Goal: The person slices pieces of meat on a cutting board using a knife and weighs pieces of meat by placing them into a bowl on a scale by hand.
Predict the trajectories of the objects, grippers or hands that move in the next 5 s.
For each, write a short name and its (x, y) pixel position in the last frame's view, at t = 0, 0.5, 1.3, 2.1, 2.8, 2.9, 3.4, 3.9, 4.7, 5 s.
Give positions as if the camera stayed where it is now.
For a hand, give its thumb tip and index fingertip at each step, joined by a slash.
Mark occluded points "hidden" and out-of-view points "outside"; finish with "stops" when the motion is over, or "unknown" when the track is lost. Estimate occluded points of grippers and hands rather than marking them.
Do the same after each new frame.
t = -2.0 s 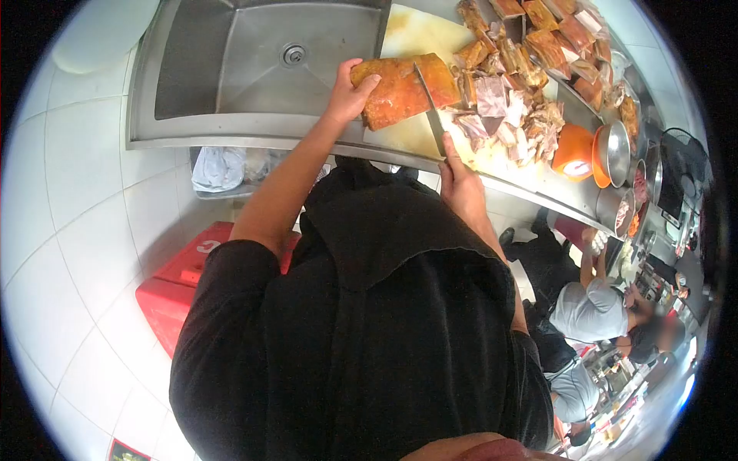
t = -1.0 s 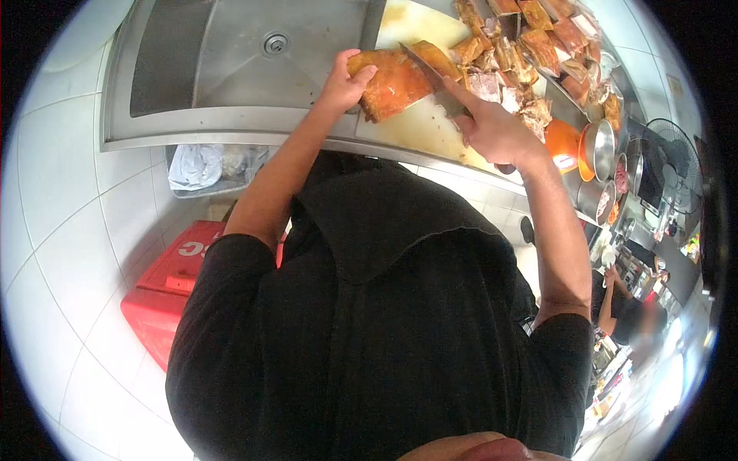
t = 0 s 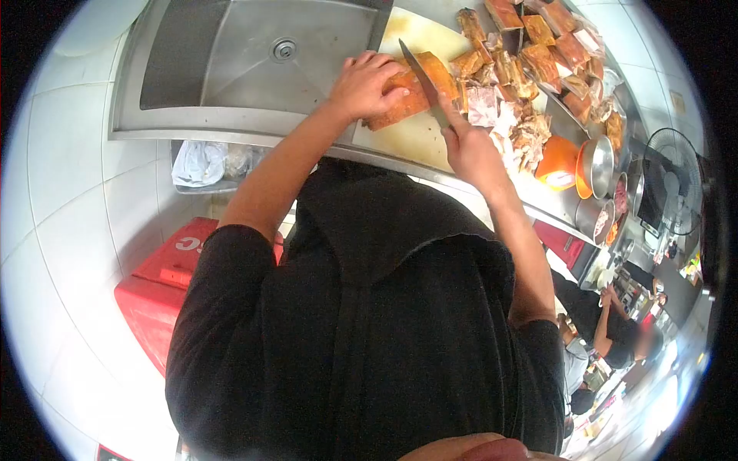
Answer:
large kitchen knife: (428, 89) (410, 60) (420, 80) (434, 114) (494, 126) (502, 138) (488, 151) (478, 176) (490, 188) (495, 191)
large slab of smoked pork: (397, 95) (394, 95) (399, 100) (381, 97) (374, 21) (394, 1) outside stops
small chunk of smoked pork: (439, 76) (439, 76) (439, 76) (439, 76) (439, 76) (439, 76) (439, 76) (438, 93) (443, 84) (443, 82)
left hand: (404, 92)/(403, 70) (404, 91)/(402, 69) (407, 97)/(406, 73) (372, 94)/(345, 73) (362, 7)/(361, 3) outside (417, 5)/outside (448, 106)/(433, 65) (449, 110)/(448, 64) (451, 106)/(444, 64)
right hand: (447, 133)/(443, 97) (431, 99)/(425, 64) (435, 132)/(434, 97) (440, 172)/(443, 134) (486, 181)/(507, 144) (490, 193)/(513, 158) (479, 206)/(495, 171) (485, 225)/(489, 189) (491, 230)/(495, 201) (496, 228)/(500, 200)

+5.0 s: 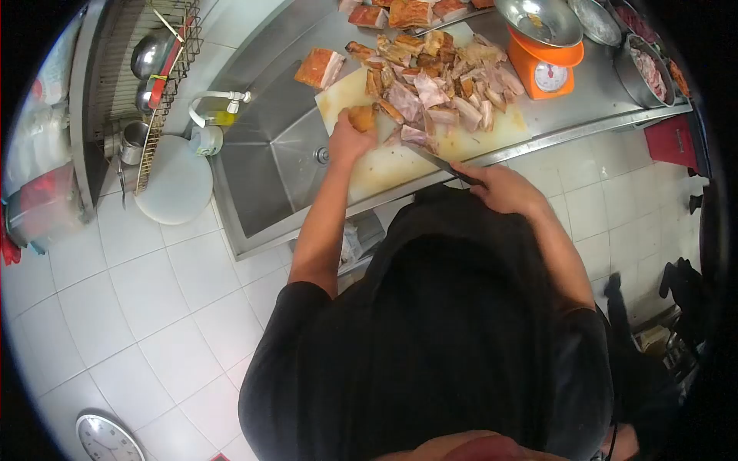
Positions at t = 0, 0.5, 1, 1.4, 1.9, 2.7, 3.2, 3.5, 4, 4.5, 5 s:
large kitchen knife: (436, 161) (495, 145) (537, 165) (554, 181) (550, 180) (546, 174) (440, 155) (414, 147) (372, 142) (350, 154) (336, 147)
small chunk of smoked pork: (361, 118) (368, 98) outside (551, 21) (552, 23) (535, 19) (427, 11) (338, 102) (363, 159) stops
left hand: (372, 129)/(346, 109) (356, 97)/(350, 79) outside (556, 29)/outside (555, 37)/(554, 2) (545, 22)/outside (410, 1)/outside (321, 103)/(318, 91) (352, 159)/(349, 161) (354, 160)/(348, 160) (355, 161)/(345, 154)
right hand: (475, 192)/(454, 164) (530, 191)/(517, 151) (552, 219)/(555, 178) (559, 238)/(567, 199) (556, 235)/(560, 197) (555, 229)/(560, 190) (475, 186)/(455, 155) (448, 169)/(430, 143) (405, 171)/(389, 141) (387, 181)/(364, 155) (372, 169)/(350, 149)

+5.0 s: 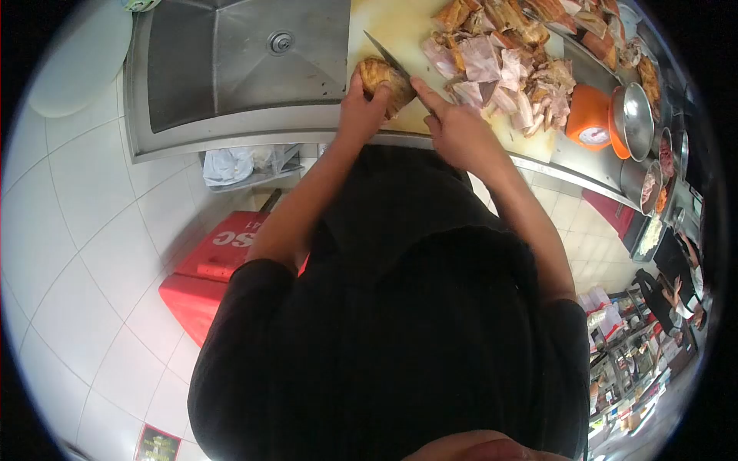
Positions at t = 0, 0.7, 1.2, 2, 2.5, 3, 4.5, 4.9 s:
large kitchen knife: (394, 63) (446, 55) (410, 83) (393, 66) (413, 74) (453, 101) (573, 221) (569, 224)
small chunk of smoked pork: (385, 85) (384, 85) (382, 83) (384, 82) (383, 81) (406, 74) (647, 135) (637, 131)
left hand: (388, 86)/(364, 66) (383, 84)/(368, 64) (386, 85)/(367, 64) (384, 84)/(363, 63) (388, 82)/(370, 61) (409, 81)/(394, 53) (644, 137)/(668, 126) (628, 129)/(656, 125)
right hand: (432, 121)/(415, 79) (452, 107)/(458, 68) (439, 144)/(432, 97) (427, 134)/(413, 87) (433, 117)/(433, 78) (463, 150)/(471, 109) (547, 255)/(572, 235) (545, 256)/(567, 236)

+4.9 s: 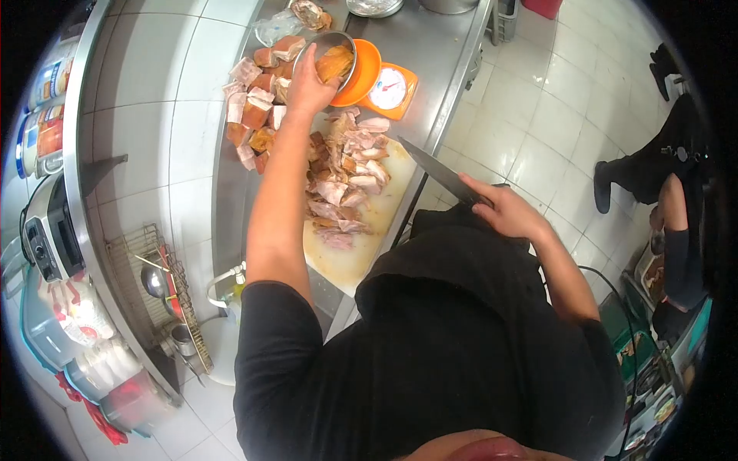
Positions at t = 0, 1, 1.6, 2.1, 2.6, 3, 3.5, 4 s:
large kitchen knife: (441, 174) (421, 176) (349, 253) (339, 261) (312, 273) (286, 278) (306, 278) (310, 282)
small chunk of smoked pork: (334, 63) (319, 77) (292, 257) (334, 276) stops
left hand: (338, 78)/(311, 45) (320, 76)/(292, 55) (279, 265)/(284, 253) (316, 283)/(327, 277) (320, 278)/(324, 273) (318, 280)/(324, 275) (328, 276)/(329, 270) (327, 277)/(328, 272)
right hand: (479, 212)/(460, 174) (463, 212)/(443, 175) (380, 251)/(355, 243) (366, 262)/(342, 254) (336, 275)/(317, 267) (307, 277)/(286, 273) (331, 281)/(311, 273) (337, 286)/(313, 278)

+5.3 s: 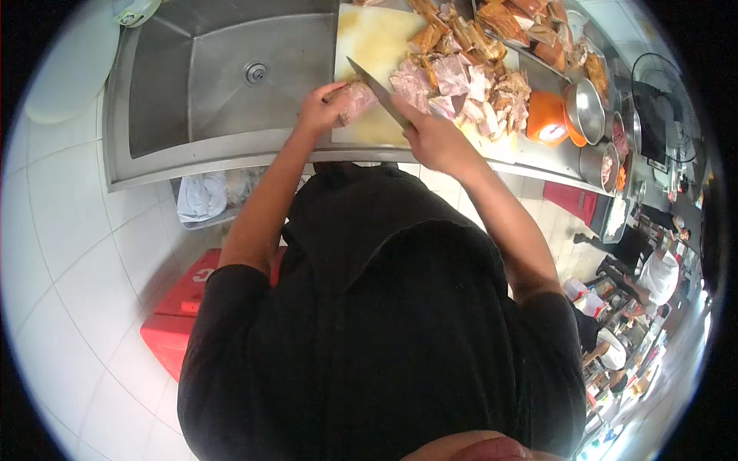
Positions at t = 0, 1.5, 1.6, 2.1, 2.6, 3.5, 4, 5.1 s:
large kitchen knife: (382, 96) (374, 95) (380, 95) (362, 86) (472, 114) (561, 204) (568, 209) (570, 189)
small chunk of smoked pork: (354, 101) (348, 109) (348, 108) (332, 114) (351, 72) (544, 78) (539, 72) (541, 34)
left hand: (346, 98)/(346, 88) (339, 107)/(334, 94) (339, 103)/(335, 90) (318, 107)/(317, 95) (359, 63)/(352, 46) (590, 118)/(603, 106) (585, 121)/(602, 107) (608, 82)/(604, 47)
right hand: (408, 131)/(394, 96) (399, 142)/(394, 108) (405, 139)/(402, 106) (386, 122)/(380, 88) (471, 166)/(488, 134) (549, 233)/(559, 218) (555, 229)/(565, 219) (561, 213)/(571, 202)

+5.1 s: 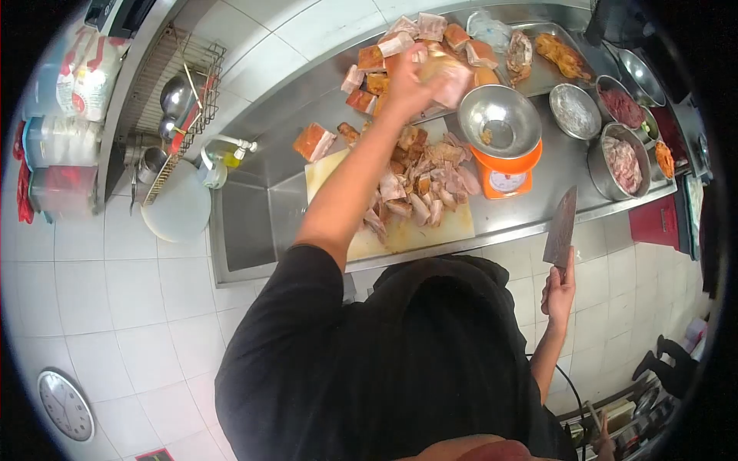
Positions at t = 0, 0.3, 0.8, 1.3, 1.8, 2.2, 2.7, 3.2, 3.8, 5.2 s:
large kitchen knife: (560, 230) (560, 229) (556, 240) (430, 179) (318, 139) (317, 148) (332, 224) (346, 208) (318, 213) (308, 225)
large slab of smoked pork: (314, 142) (314, 142) (314, 142) (315, 136) (313, 141) (311, 143) (286, 202) (325, 223) stops
small chunk of smoked pork: (445, 81) (365, 80) (353, 79) (353, 79) (353, 79) (353, 79) hidden hidden hidden hidden
left hand: (451, 79)/(424, 49) (372, 79)/(349, 60) (384, 102)/(368, 75) (323, 151)/(306, 127) (300, 140)/(293, 146) (298, 137)/(294, 135) (268, 200)/(275, 196) (307, 217)/(306, 211) (312, 227)/(304, 219) (313, 227)/(305, 216)
right hand: (554, 268)/(570, 247) (553, 268)/(569, 246) (540, 278)/(564, 260) (428, 237)/(446, 202) (331, 157)/(332, 136) (326, 158)/(324, 141) (350, 248)/(344, 227) (363, 236)/(357, 210) (340, 247)/(329, 221) (330, 258)/(316, 235)

